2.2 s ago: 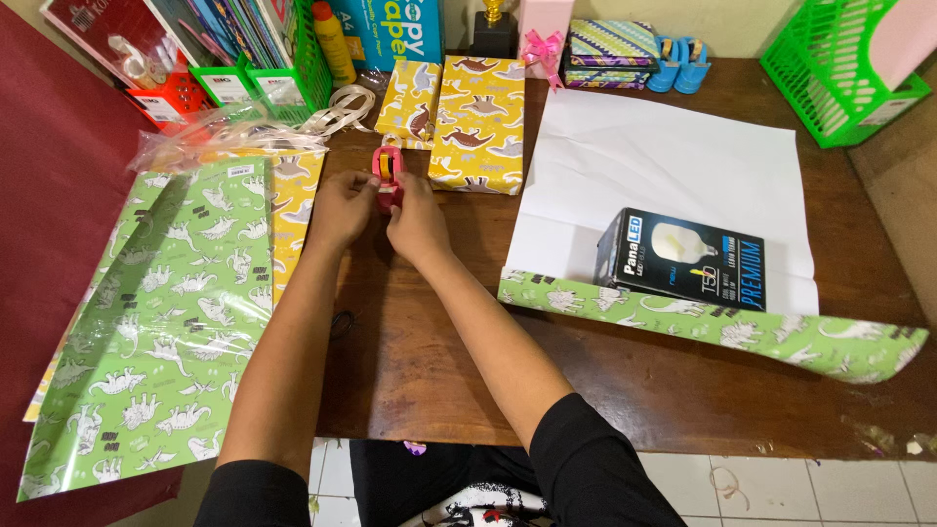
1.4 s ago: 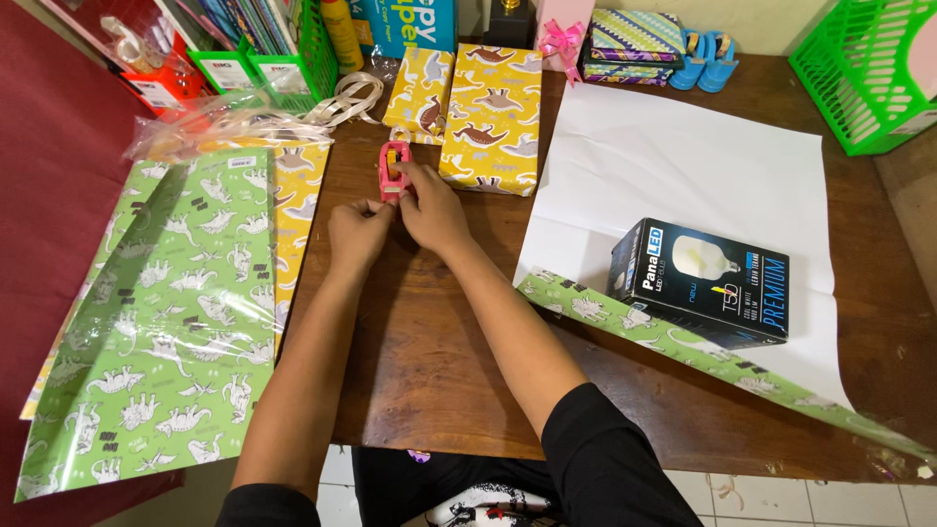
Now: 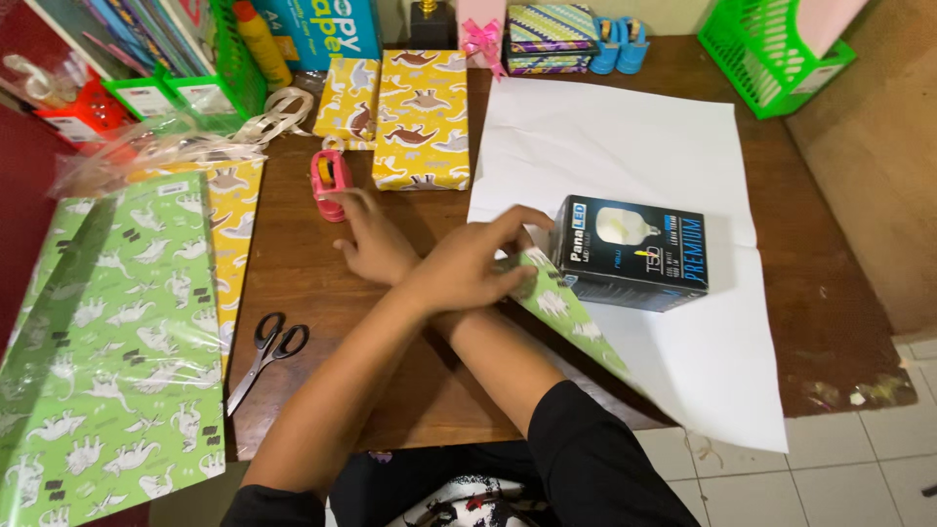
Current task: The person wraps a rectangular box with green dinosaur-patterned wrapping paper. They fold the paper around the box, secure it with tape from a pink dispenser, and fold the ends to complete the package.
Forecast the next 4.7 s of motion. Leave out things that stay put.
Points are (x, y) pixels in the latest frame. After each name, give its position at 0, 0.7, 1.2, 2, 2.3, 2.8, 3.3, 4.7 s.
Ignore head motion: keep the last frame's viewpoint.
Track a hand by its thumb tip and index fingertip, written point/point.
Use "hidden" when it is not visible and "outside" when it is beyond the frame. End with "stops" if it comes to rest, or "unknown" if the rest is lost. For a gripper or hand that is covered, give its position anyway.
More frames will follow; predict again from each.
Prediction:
green dinosaur wrapping paper sheet with white back: (615, 249) (666, 242) (665, 228) (667, 225) (665, 223) (658, 215) (640, 209) (632, 205)
black LED bulb box: (631, 252) (631, 252) (631, 252) (654, 232) (665, 233) (672, 231) (667, 230) (664, 227)
piece of clear tape: (524, 246) (499, 184) (495, 199) (677, 241) (668, 245) (667, 224) (671, 226) hidden
left hand: (531, 275)/(549, 222) (516, 205)/(502, 157) (508, 218)/(492, 176) (663, 284)/(673, 235) (655, 265)/(661, 239) (665, 231)/(658, 222) (647, 238)/(640, 238) (649, 230)/(640, 225)
right hand: (340, 244)/(329, 195) (639, 289)/(674, 245) (672, 243)/(682, 237) (675, 241)/(674, 220) (693, 258)/(684, 257) (661, 255)/(681, 229) (663, 249)/(675, 227) (666, 247)/(708, 226)

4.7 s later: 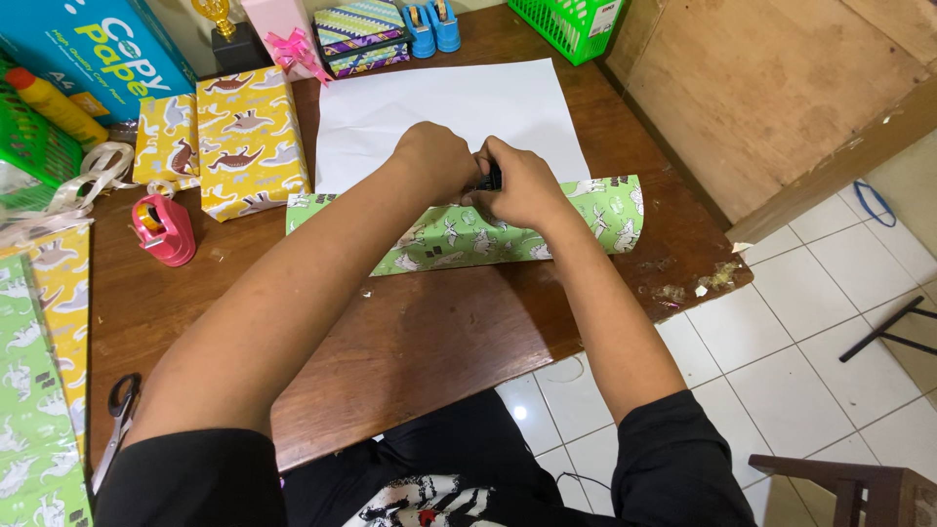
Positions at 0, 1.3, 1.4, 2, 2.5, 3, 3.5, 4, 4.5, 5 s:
black LED bulb box: (466, 184) (452, 187) (453, 184) (444, 184) stops
piece of clear tape: hidden hidden hidden hidden hidden hidden (127, 262) (136, 261) (149, 267) (136, 246)
left hand: (456, 191)/(450, 189) (437, 157)/(437, 150) (434, 173)/(437, 156) (249, 217)/(247, 179) (72, 246)/(73, 236) (113, 231)/(114, 240) (126, 257)/(130, 269) (137, 260)/(145, 273) (154, 274)/(154, 278) (151, 254)/(147, 254)
right hand: (465, 202)/(491, 172) (462, 205)/(452, 186) (468, 199)/(456, 188) (429, 183)/(399, 173) (134, 285)/(114, 239) (146, 253)/(117, 222) (141, 243)/(106, 224) (131, 253)/(109, 233) (150, 258)/(127, 227) (138, 235)/(141, 229)

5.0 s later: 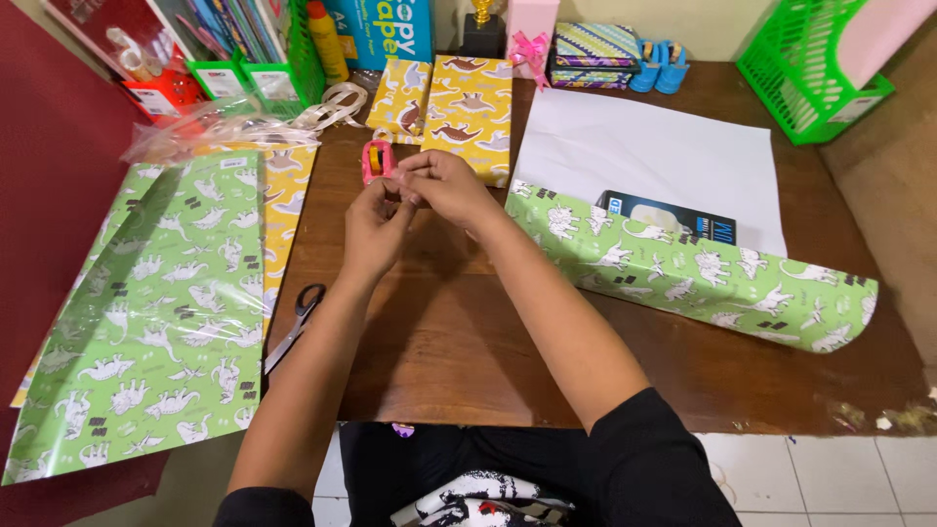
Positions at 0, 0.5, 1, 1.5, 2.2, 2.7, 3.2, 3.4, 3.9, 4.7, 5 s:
piece of clear tape: (401, 186) (595, 179) (640, 185) (659, 180) (653, 169) (651, 178) (663, 185) (655, 198) (647, 209) (649, 208) (642, 214)
left hand: (416, 197)/(411, 196) (599, 200)/(591, 192) (641, 225)/(626, 210) (640, 192)/(667, 192) (651, 182)/(641, 176) (646, 199)/(643, 191) (651, 207)/(669, 190) (653, 222)/(662, 218) (646, 235)/(644, 235) (650, 227)/(658, 223) (638, 232)/(643, 230)
right hand: (404, 177)/(402, 172) (602, 167)/(603, 165) (665, 171)/(661, 175) (669, 161)/(662, 175) (661, 156)/(655, 166) (661, 153)/(656, 158) (662, 168)/(656, 176) (653, 183)/(648, 187) (646, 200)/(646, 198) (647, 200)/(640, 201) (641, 210)/(640, 208)

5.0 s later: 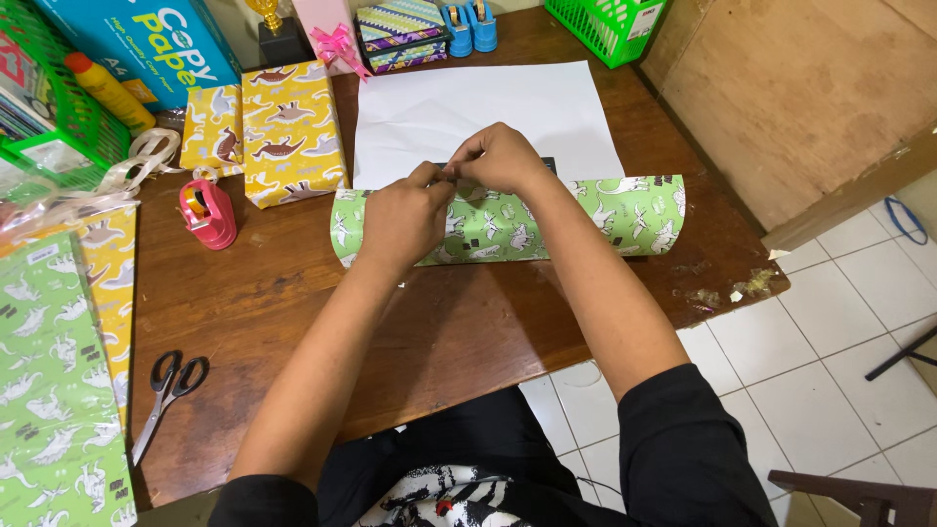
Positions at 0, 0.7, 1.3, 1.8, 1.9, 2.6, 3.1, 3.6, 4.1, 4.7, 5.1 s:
piece of clear tape: hidden hidden hidden hidden hidden (186, 235) (199, 245) (187, 228) (289, 160) (519, 170) (546, 150)
left hand: (444, 195)/(450, 192) (432, 227)/(443, 202) (139, 216)/(132, 207) (151, 219)/(147, 220) (163, 220)/(160, 223) (186, 236)/(192, 245) (203, 247)/(201, 257) (198, 234)/(195, 230) (291, 166)/(291, 161) (527, 193)/(512, 168) (533, 184)/(519, 166)
right hand: (452, 172)/(452, 170) (453, 167)/(456, 162) (193, 248)/(185, 212) (187, 233)/(174, 203) (189, 232)/(174, 203) (189, 227)/(165, 206) (189, 233)/(165, 213) (187, 208)/(179, 211) (284, 144)/(287, 147) (515, 150)/(515, 147) (551, 136)/(553, 139)

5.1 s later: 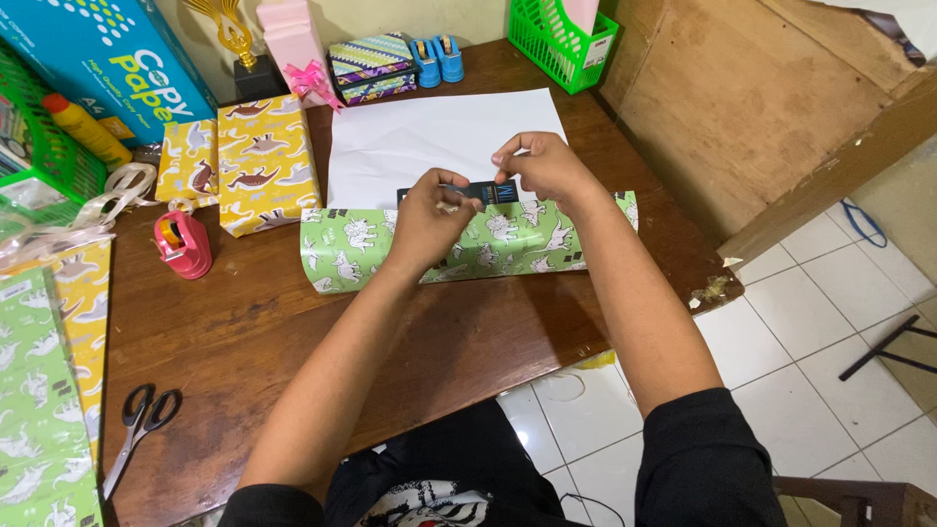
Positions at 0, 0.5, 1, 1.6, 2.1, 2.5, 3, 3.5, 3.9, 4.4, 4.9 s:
green dinosaur wrapping paper sheet with white back: (457, 193) (455, 194) (453, 193) (451, 194) (451, 196) (446, 216) (441, 226) (447, 227) (451, 228) (449, 226) (452, 213)
black LED bulb box: (460, 202) (460, 202) (460, 202) (460, 202) (451, 209) (438, 232) (443, 246) (448, 248) (447, 247) (448, 244) (444, 211)
piece of clear tape: (490, 173) (494, 185) (500, 191) (496, 198) hidden hidden hidden hidden hidden hidden hidden
left hand: (479, 204)/(465, 189) (482, 198)/(487, 193) (495, 204)/(493, 206) (473, 223)/(492, 214) (421, 284)/(424, 187) (399, 304)/(410, 212) (400, 328)/(411, 229) (411, 324)/(413, 231) (412, 322)/(414, 230) (411, 315)/(410, 229) (408, 254)/(413, 201)
right hand: (494, 160)/(496, 162) (490, 176)/(498, 186) (502, 191)/(503, 192) (498, 199)/(511, 185) (487, 201)/(487, 201) (473, 227)/(470, 223) (479, 238)/(477, 239) (510, 266)/(494, 235) (466, 317)/(457, 259) (467, 337)/(446, 261) (466, 285)/(427, 222)

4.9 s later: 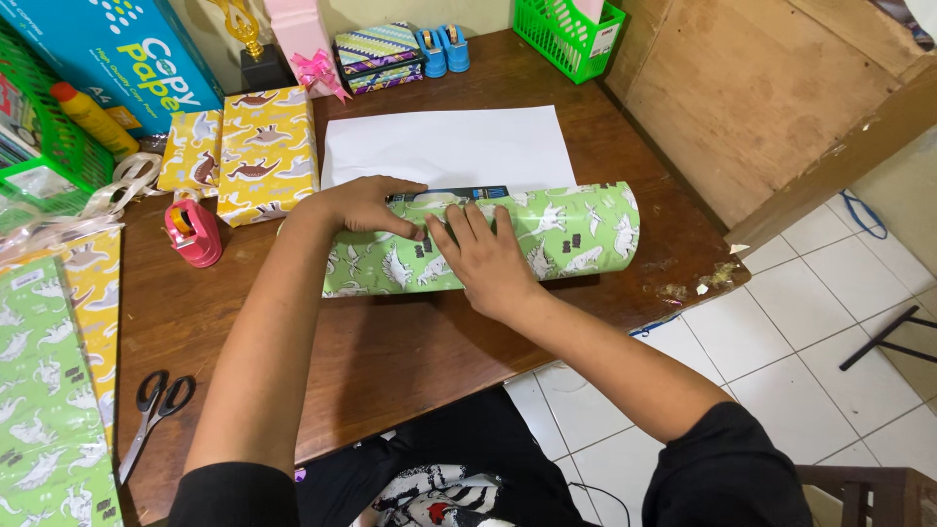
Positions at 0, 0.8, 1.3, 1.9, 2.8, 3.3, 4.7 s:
green dinosaur wrapping paper sheet with white back: (457, 205) (449, 187) (448, 191) (452, 231) (458, 233) (456, 219) (448, 251)
left hand: (414, 243)/(418, 191) (428, 229)/(425, 192) (426, 248)/(423, 179) (433, 294)/(424, 216) (435, 275)/(423, 206) (430, 244)/(426, 167) (426, 287)/(431, 213)
right hand: (472, 274)/(433, 210) (461, 232)/(433, 154) (466, 245)/(429, 160) (483, 290)/(436, 203) (474, 303)/(452, 239) (485, 265)/(448, 194) (469, 287)/(438, 203)

